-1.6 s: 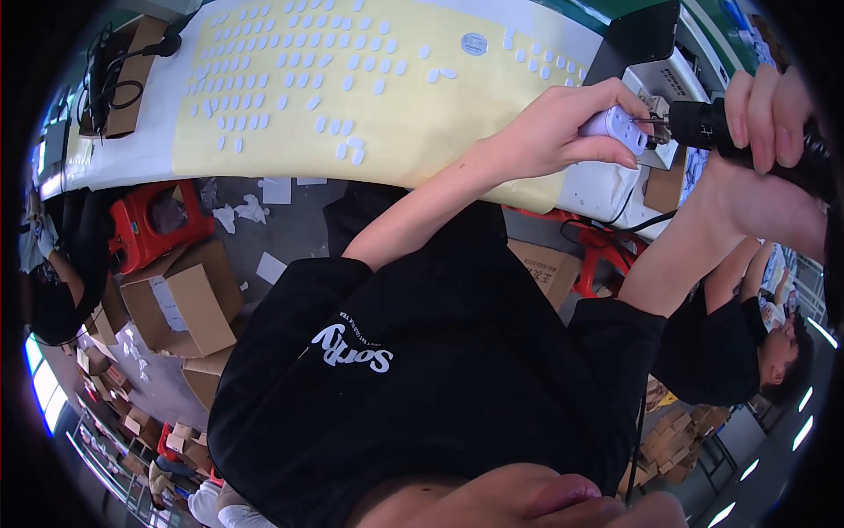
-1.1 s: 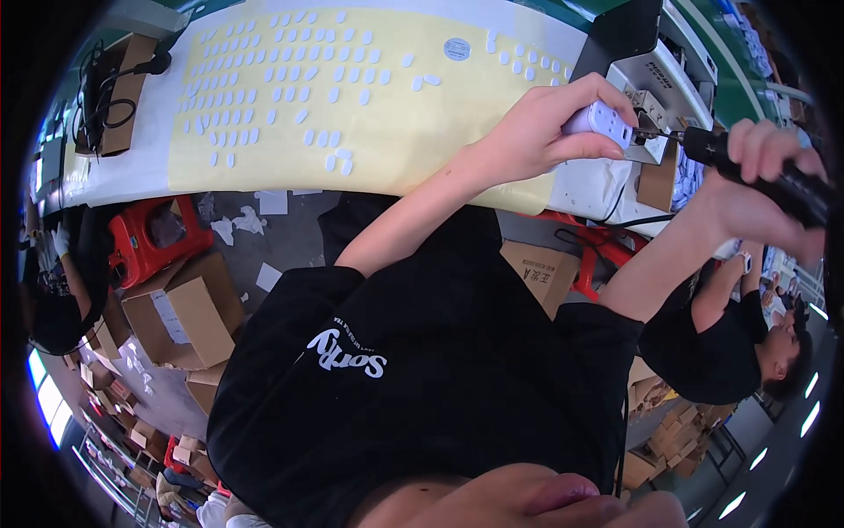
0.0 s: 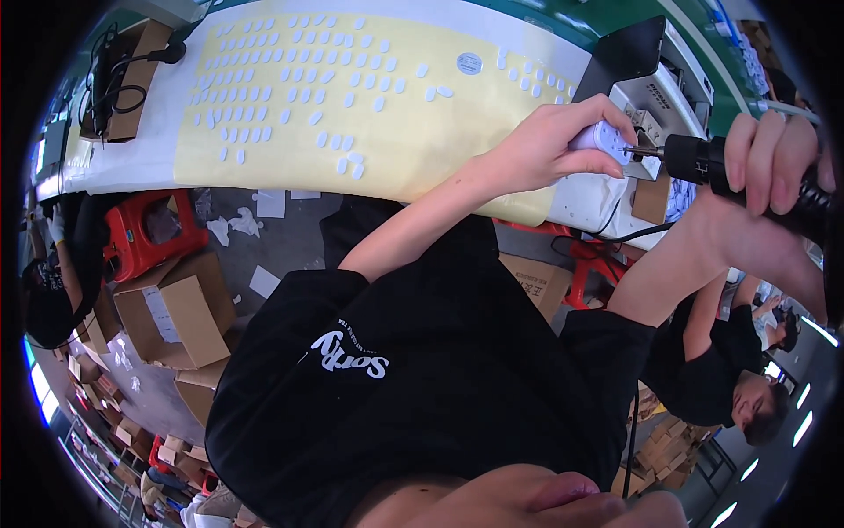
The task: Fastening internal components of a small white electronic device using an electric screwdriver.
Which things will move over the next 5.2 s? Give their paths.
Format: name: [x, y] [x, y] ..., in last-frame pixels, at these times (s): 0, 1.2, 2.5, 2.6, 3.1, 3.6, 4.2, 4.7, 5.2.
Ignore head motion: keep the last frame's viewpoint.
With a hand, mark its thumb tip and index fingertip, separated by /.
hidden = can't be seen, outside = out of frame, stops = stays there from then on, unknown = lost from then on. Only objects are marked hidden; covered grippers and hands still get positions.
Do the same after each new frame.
black electric screwdriver: [742, 173] [724, 294] [650, 315] [646, 319] [607, 380] [696, 339] [702, 166] [746, 236] [689, 204]
white handheld fan: [600, 141] outside outside stops
white handheld fan: hidden [725, 198] [725, 198] [725, 198] [725, 198] [795, 230] [610, 177] [597, 174] [582, 185]
small white end cap: hidden hidden hidden hidden hidden hidden hidden [715, 201] [607, 194]
left hand: [622, 181]/[623, 136] outside outside [561, 5]/outside [703, 205]/[710, 184] [793, 225]/[790, 198] [634, 219]/[632, 163] [615, 221]/[623, 163] [604, 247]/[632, 168]

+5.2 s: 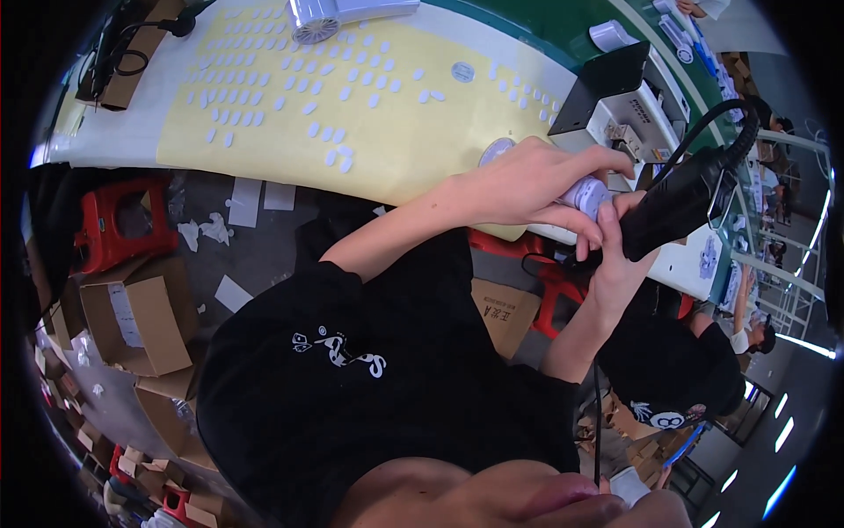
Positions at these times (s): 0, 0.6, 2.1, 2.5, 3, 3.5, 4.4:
black electric screwdriver: [670, 205] [722, 172] [715, 165] [737, 190] [713, 170] [747, 212] [736, 222]
white handheld fan: [570, 189] [578, 177] [581, 172] [582, 173] [580, 166] stops
small white end cap: [593, 198] [587, 180] [600, 176] [597, 174] [592, 168] stops
left hand: [591, 247]/[617, 172] [597, 222]/[602, 172] [605, 217]/[608, 167] [604, 220]/[609, 168] [601, 204]/[601, 165] stops
right hand: [601, 206]/[620, 212] [760, 192]/[719, 148] [815, 317]/[792, 159] [784, 267]/[754, 170] [748, 199]/[700, 143] [812, 287]/[779, 182] [809, 335]/[802, 223]

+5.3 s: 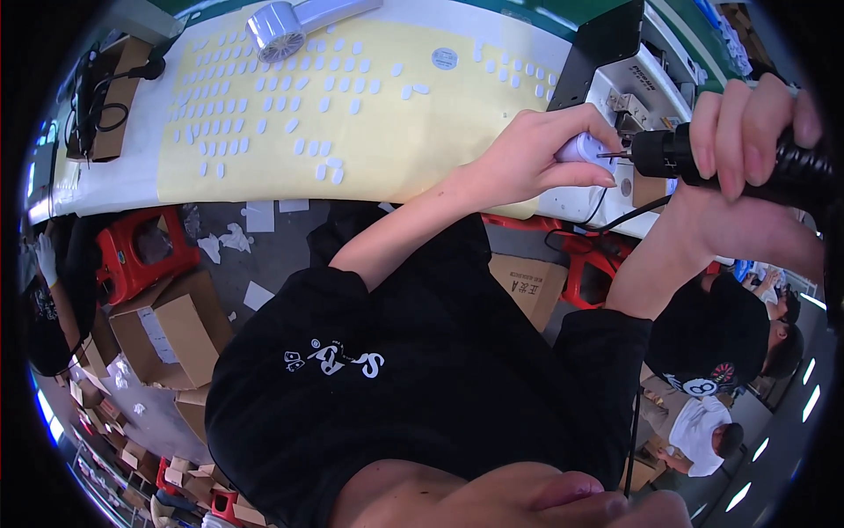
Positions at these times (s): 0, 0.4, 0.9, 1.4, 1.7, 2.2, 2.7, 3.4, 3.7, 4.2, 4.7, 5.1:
black electric screwdriver: [738, 161] [754, 222] [700, 220] [711, 162] [678, 155] [713, 174] [694, 285] [558, 301] [720, 279] [750, 193] [734, 149] [758, 199]
white handheld fan: [580, 150] [568, 141] outside outside outside outside outside outside outside outside hidden hidden
white handheld fan: [306, 21] [306, 21] [306, 21] [306, 21] [349, 8] [363, 4] [591, 146] [569, 167] [563, 152] [573, 142] [568, 133] [558, 131]
small white end cap: hidden hidden hidden hidden hidden hidden [652, 157] [590, 163] [579, 146] [583, 141] [574, 130] [574, 127]
left hand: [610, 195]/[602, 149] [601, 171]/[593, 127] outside [329, 27]/outside [315, 34]/outside [402, 21]/outside [599, 191]/[627, 125] [602, 209]/[617, 155] [606, 185]/[613, 144] [594, 173]/[596, 134] [590, 162]/[586, 123] [590, 157]/[585, 123]
right hand: [819, 325]/[808, 193] [791, 362]/[801, 247] [719, 230]/[687, 194] [690, 185]/[696, 195] [675, 192]/[691, 186] [691, 200]/[701, 200] [654, 171]/[687, 193] [610, 191]/[628, 217] [671, 211]/[683, 213] [804, 208]/[770, 164] [769, 173]/[726, 112] [822, 305]/[801, 199]

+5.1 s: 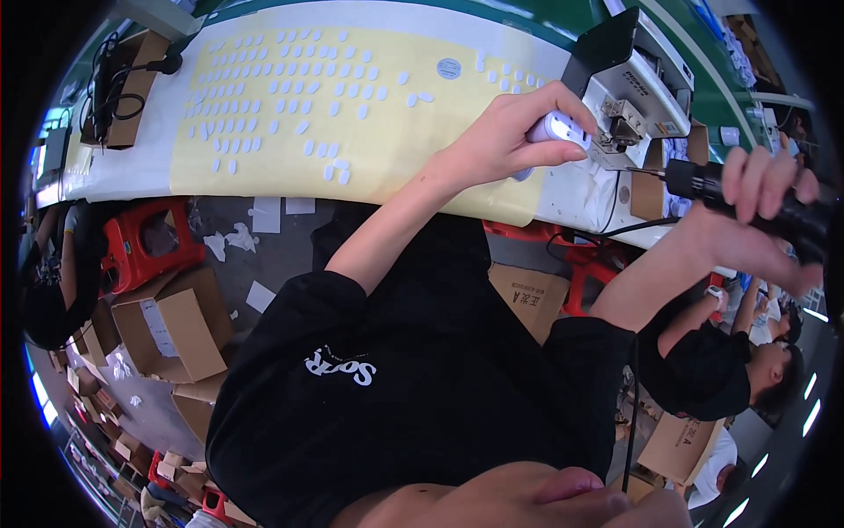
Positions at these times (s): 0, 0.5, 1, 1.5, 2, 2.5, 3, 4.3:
black electric screwdriver: [752, 198] hidden hidden hidden [741, 168] [719, 125] [739, 184] [714, 135]
left hand: [584, 160]/[580, 127] [587, 166]/[586, 126] [588, 172]/[586, 125] [588, 182]/[584, 129] [589, 181]/[588, 135] [587, 173]/[585, 134] [586, 171]/[585, 133] [589, 182]/[589, 134]

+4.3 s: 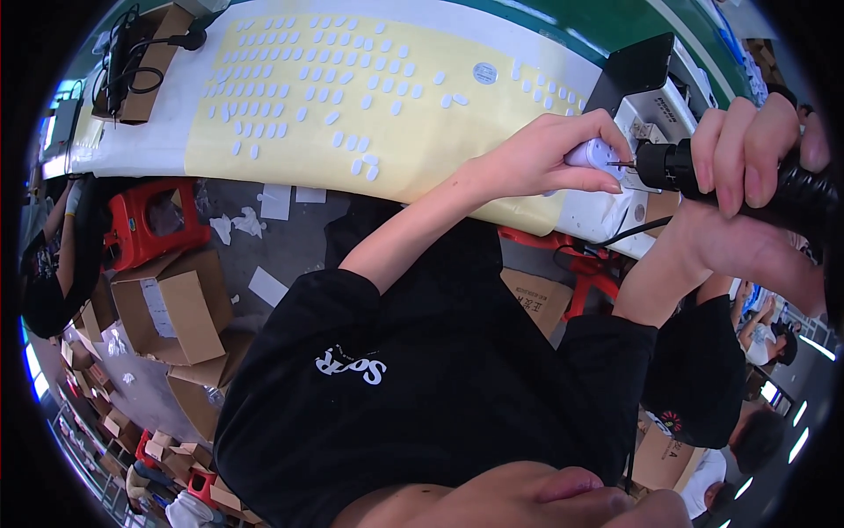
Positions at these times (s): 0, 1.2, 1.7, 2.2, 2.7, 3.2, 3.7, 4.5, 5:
black electric screwdriver: [738, 176] [669, 223] [659, 218] [706, 260] [737, 201] [709, 189] [695, 215] [761, 200] [748, 197]
white handheld fan: [588, 157] outside [603, 25] stops
white handheld fan: hidden outside outside [430, 106] [589, 158] [598, 148] [605, 247] [615, 173] [623, 163]
small white end cap: [604, 158] outside hidden hidden hidden hidden hidden hidden hidden
small white end cap: hidden hidden hidden hidden hidden hidden [622, 251] [602, 155] [615, 156]
left hand: [615, 201]/[618, 154] outside outside [607, 46]/outside [593, 145]/[577, 101] [605, 162]/[599, 115] [597, 290]/[628, 212] [616, 196]/[615, 147] [626, 191]/[622, 150]
right hand: [826, 307]/[793, 158] [660, 260]/[641, 188] [651, 241]/[632, 181] [711, 227]/[708, 221] [715, 213]/[721, 217] [683, 220]/[697, 220] [624, 252]/[658, 231] [798, 231]/[767, 169] [787, 237]/[750, 163]

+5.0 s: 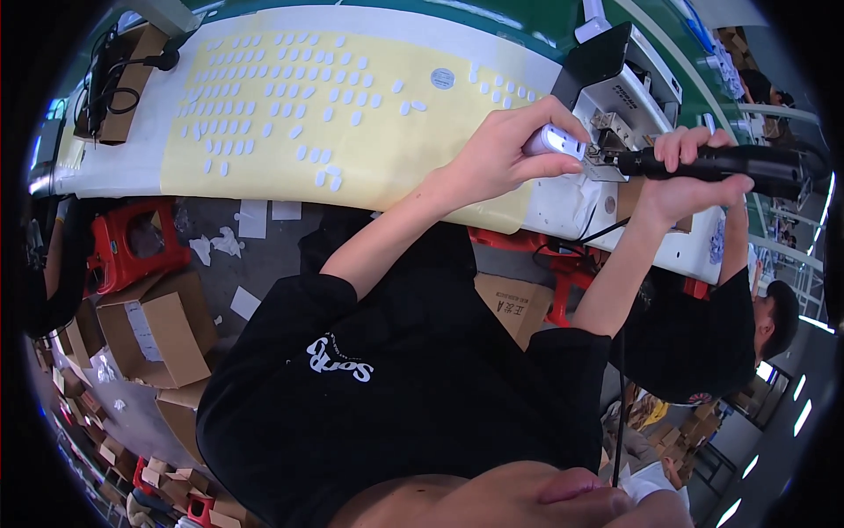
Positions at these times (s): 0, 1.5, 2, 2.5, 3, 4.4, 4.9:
black electric screwdriver: [712, 165] [730, 183] [700, 120] [726, 189] [714, 168] [706, 143] [694, 140]
white handheld fan: [551, 143] [516, 145] [526, 143] [524, 143] [511, 158] hidden [516, 153]
left hand: [580, 176]/[572, 136] [575, 196]/[576, 140] [573, 186]/[574, 143] [575, 186]/[574, 141] [567, 194]/[573, 142] unknown
right hand: [758, 198]/[710, 130] [815, 274]/[783, 157] [746, 137]/[694, 96] [823, 270]/[782, 171] unknown

